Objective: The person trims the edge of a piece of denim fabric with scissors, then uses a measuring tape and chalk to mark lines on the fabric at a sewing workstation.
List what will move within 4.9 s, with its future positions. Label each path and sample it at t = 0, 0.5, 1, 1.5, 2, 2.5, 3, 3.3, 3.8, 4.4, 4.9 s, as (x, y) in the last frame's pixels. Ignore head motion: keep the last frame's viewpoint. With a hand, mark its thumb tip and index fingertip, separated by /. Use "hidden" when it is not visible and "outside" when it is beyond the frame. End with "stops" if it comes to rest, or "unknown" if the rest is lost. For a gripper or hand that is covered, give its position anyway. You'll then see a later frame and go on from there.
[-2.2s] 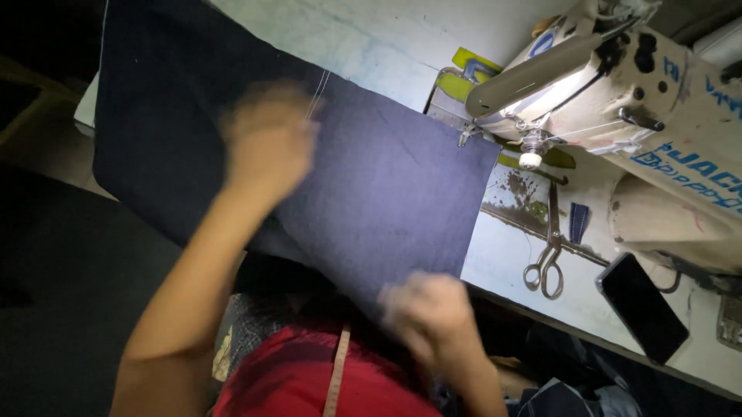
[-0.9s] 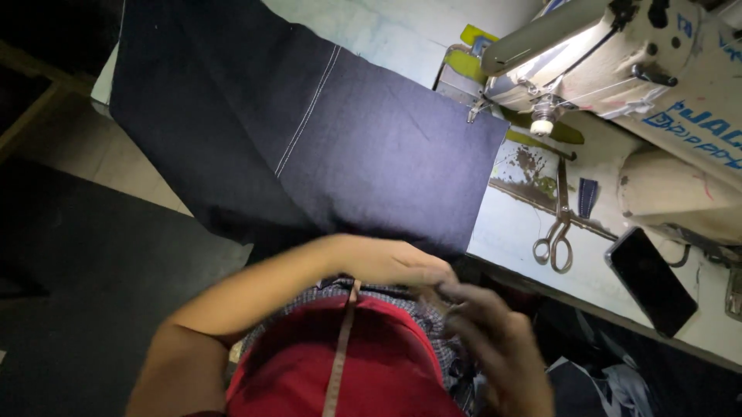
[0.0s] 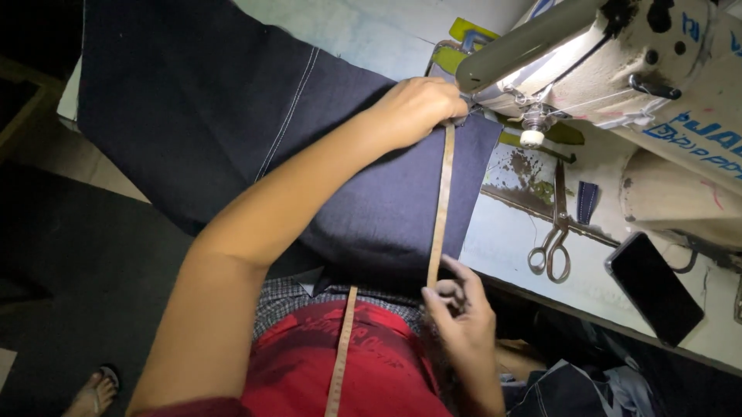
measuring tape: (442, 206) (430, 202) (410, 196) (424, 194) (426, 193) (425, 207) (427, 208) (428, 205) stops
black smartphone: (654, 288) (654, 288) (654, 288) (654, 288) (654, 288) (654, 288) (654, 288) (654, 288) (654, 288) (628, 299) (651, 283)
small denim scrap: (587, 203) (587, 203) (587, 203) (587, 203) (587, 203) (587, 203) (587, 203) (591, 182) hidden hidden hidden
left hand: (422, 114)/(446, 121) (431, 143)/(435, 135) (425, 182)/(437, 131) (435, 170)/(450, 132) (439, 172)/(451, 128) (435, 198)/(455, 127) (433, 197)/(454, 130) (433, 198)/(453, 131) (434, 196)/(456, 131) (443, 195)/(460, 127) (441, 195)/(460, 128)
right hand: (429, 292)/(446, 259) (412, 295)/(410, 268) (381, 297)/(383, 261) (393, 295)/(394, 265) (391, 290)/(393, 260) (490, 270)/(493, 256) (586, 218)/(606, 213) (581, 203)/(605, 185) (577, 289)/(590, 269) (613, 321)/(637, 264) (666, 251)/(668, 247)

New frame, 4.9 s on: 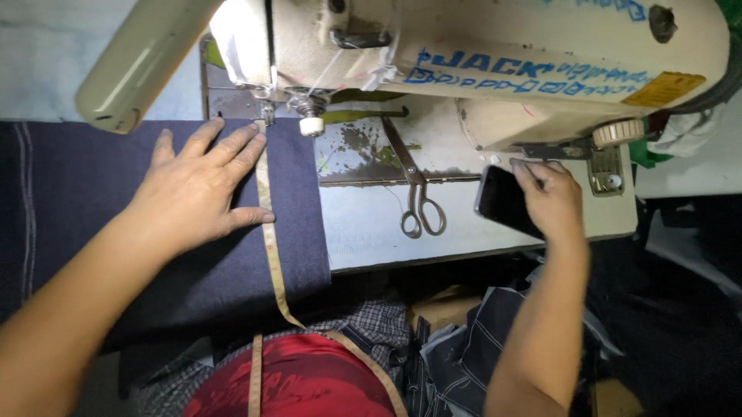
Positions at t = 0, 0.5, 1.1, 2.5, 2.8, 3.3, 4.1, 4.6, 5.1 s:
measuring tape: (268, 226) (267, 231) (265, 233) (266, 239) (240, 258) (146, 268) (169, 225) (204, 240) (200, 241)
small white chalk piece: (495, 160) (483, 165) (448, 189) (298, 262) (303, 268) hidden hidden hidden (142, 277)
left hand: (274, 218)/(262, 135) (271, 219)/(260, 134) (270, 221)/(252, 138) (267, 240)/(255, 139) (245, 256)/(222, 154) (166, 245)/(141, 174) (197, 215)/(178, 145) (209, 234)/(181, 140) (204, 241)/(183, 141)
right hand: (514, 173)/(517, 167) (482, 163)/(496, 163) (453, 191)/(460, 186) (315, 259)/(321, 253) (322, 260)/(318, 252) (169, 352)/(157, 357) (172, 335)/(160, 339) (208, 301)/(202, 291) (183, 271)/(175, 267)

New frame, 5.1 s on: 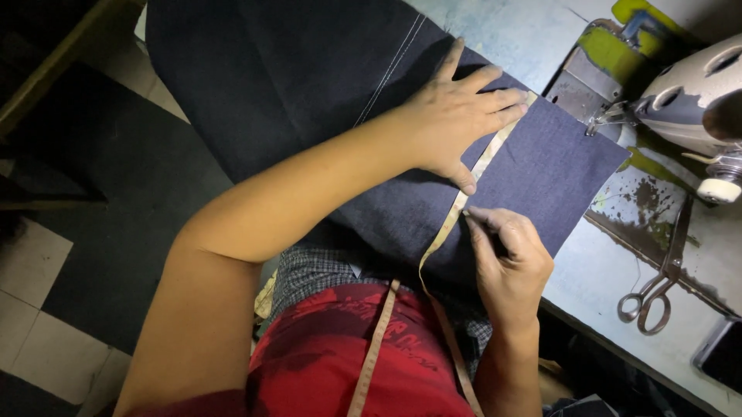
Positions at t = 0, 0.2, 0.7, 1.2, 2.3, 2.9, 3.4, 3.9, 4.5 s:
measuring tape: (466, 195) (465, 195) (462, 197) (438, 198) (485, 208) (466, 182) (453, 190) stops
small white chalk piece: (466, 211) (461, 209) (527, 259) (540, 268) hidden hidden (489, 227) (447, 207) (473, 210)
left hand: (471, 197)/(527, 106) (471, 196)/(527, 106) (471, 197)/(525, 105) (428, 201)/(477, 144) (492, 205)/(523, 151) (480, 161)/(516, 113) (462, 188)/(513, 110) stops
right hand: (471, 219)/(471, 213) (466, 217)/(467, 210) (535, 266)/(534, 258) (546, 277)/(541, 264) (460, 275)/(447, 263) (443, 253)/(428, 245) (494, 232)/(493, 223) (453, 214)/(454, 208) (478, 217)/(479, 211)

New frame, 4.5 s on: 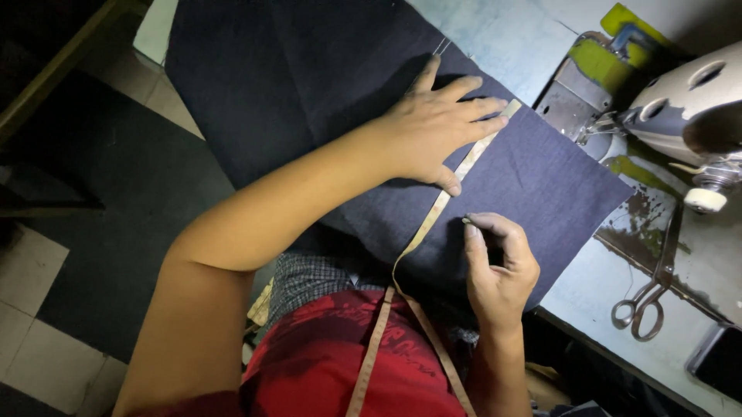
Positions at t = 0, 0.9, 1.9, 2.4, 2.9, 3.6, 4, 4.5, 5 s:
measuring tape: (445, 198) (442, 199) (440, 200) (481, 228) (491, 227) (487, 228) (480, 229) (480, 230) (490, 235)
small white chalk piece: (466, 220) (447, 218) (503, 256) (478, 308) (496, 287) (519, 259) (492, 244) (507, 253) (561, 283)
left hand: (454, 197)/(505, 120) (450, 196)/(502, 118) (449, 196)/(503, 119) (508, 208)/(533, 166) (503, 218)/(545, 161) (492, 228)/(548, 151) (489, 227)/(547, 152) (488, 228)/(547, 152) (513, 233)/(553, 167)
right hand: (471, 227)/(472, 221) (458, 223)/(459, 219) (509, 258)/(516, 251) (482, 306)/(477, 300) (474, 292)/(468, 289) (515, 265)/(515, 260) (492, 248)/(493, 246) (505, 258)/(507, 255) (558, 288)/(564, 284)

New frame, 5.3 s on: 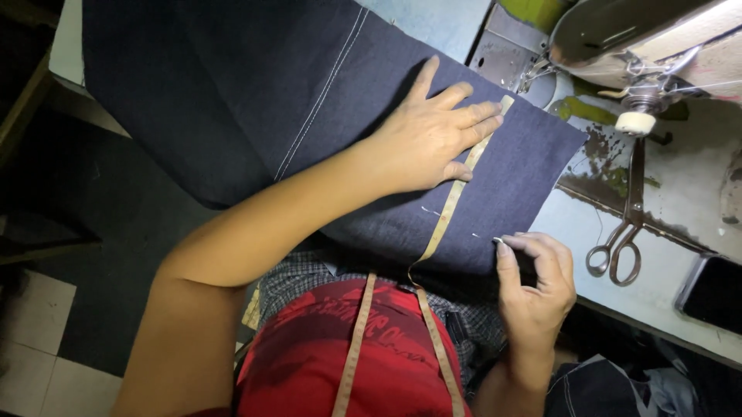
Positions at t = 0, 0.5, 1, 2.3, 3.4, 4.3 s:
large dark denim fabric piece: (307, 133) (307, 133) (307, 133) (307, 133) (315, 108) (317, 96)
measuring tape: (454, 195) (456, 204) (454, 206) (445, 362) (449, 335) (449, 335)
small white chalk piece: (497, 240) (491, 231) (445, 216) (647, 275) (654, 259) (654, 259)
left hand: (471, 179)/(500, 119) (464, 197)/(502, 115) (462, 196)/(501, 115) (408, 343)/(449, 331) (401, 96)/(421, 46) (420, 121)/(443, 78)
right hand: (505, 245)/(510, 239) (498, 235)/(501, 226) (452, 221)/(452, 219) (650, 282)/(660, 281) (497, 225)/(505, 210) (529, 130)/(549, 92)

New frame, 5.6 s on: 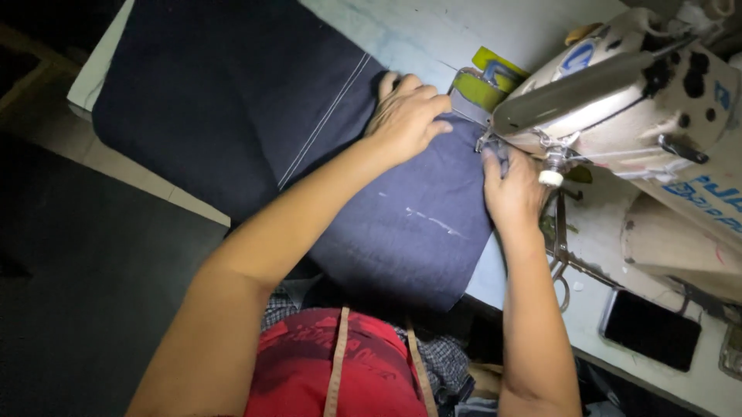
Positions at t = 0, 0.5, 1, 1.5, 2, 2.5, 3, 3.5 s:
large dark denim fabric piece: (304, 151) (326, 127) (318, 131) (303, 140) (293, 145) (300, 134) (301, 147) (300, 152)
left hand: (451, 129)/(446, 114) (487, 64)/(488, 48) (437, 73)/(466, 35) (255, 132)/(245, 78) (225, 110)/(237, 84) (378, 116)/(386, 81) (320, 127)/(358, 69) (278, 85)/(243, 27)
right hand: (489, 150)/(495, 156) (519, 121)/(529, 114) (526, 137)/(541, 137) (385, 256)/(386, 225) (386, 260)/(385, 231) (390, 274)/(388, 245) (348, 324)/(345, 311) (362, 325)/(369, 325)

